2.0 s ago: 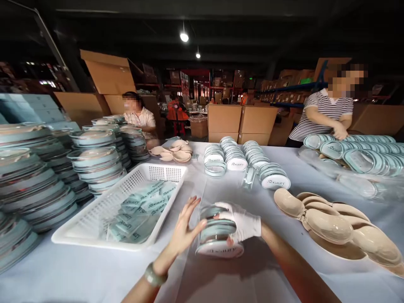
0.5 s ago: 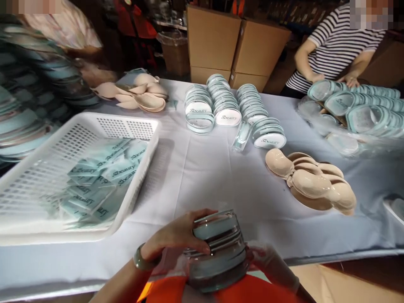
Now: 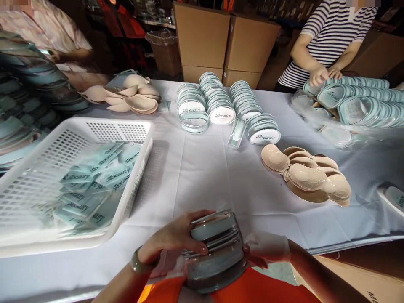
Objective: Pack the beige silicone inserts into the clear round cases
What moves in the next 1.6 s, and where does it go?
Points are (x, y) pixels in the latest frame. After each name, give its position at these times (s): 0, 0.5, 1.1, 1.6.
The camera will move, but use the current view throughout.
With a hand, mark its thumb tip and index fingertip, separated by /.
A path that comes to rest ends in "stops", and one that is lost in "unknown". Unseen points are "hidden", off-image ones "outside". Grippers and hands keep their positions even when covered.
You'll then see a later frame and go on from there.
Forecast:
stack of filled clear round cases: (215, 251) (207, 252) (164, 270) hidden
right hand: (241, 255)/(260, 267) (205, 250)/(205, 241) (193, 253)/(182, 222) unknown

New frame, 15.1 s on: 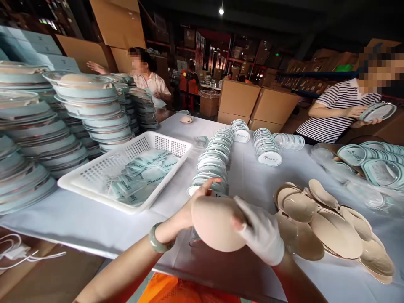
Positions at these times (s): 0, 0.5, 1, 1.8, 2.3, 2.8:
beige silicone insert: (219, 223) (230, 233) (217, 230) hidden hidden hidden
teal and white packet: hidden hidden hidden hidden (150, 175) (163, 172)
beige silicone insert: (299, 236) (299, 236) (299, 236) (299, 236) (283, 226) (271, 219)
left hand: (217, 201)/(218, 181) (207, 242)/(209, 221) (193, 247)/(206, 220) (155, 164)/(150, 161) (155, 161)/(144, 170) (164, 180)/(159, 182)
right hand: (237, 219)/(229, 206) (236, 232)/(236, 240) (246, 243)/(241, 252) (256, 214)/(246, 213) unknown

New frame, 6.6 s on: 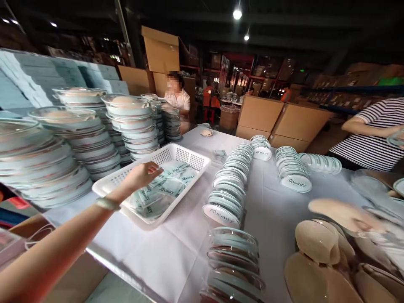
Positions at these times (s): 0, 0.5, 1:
teal and white packet: hidden (169, 179) (254, 229)
left hand: (165, 171)/(160, 171) (174, 169)/(168, 178) (243, 213)/(241, 209)

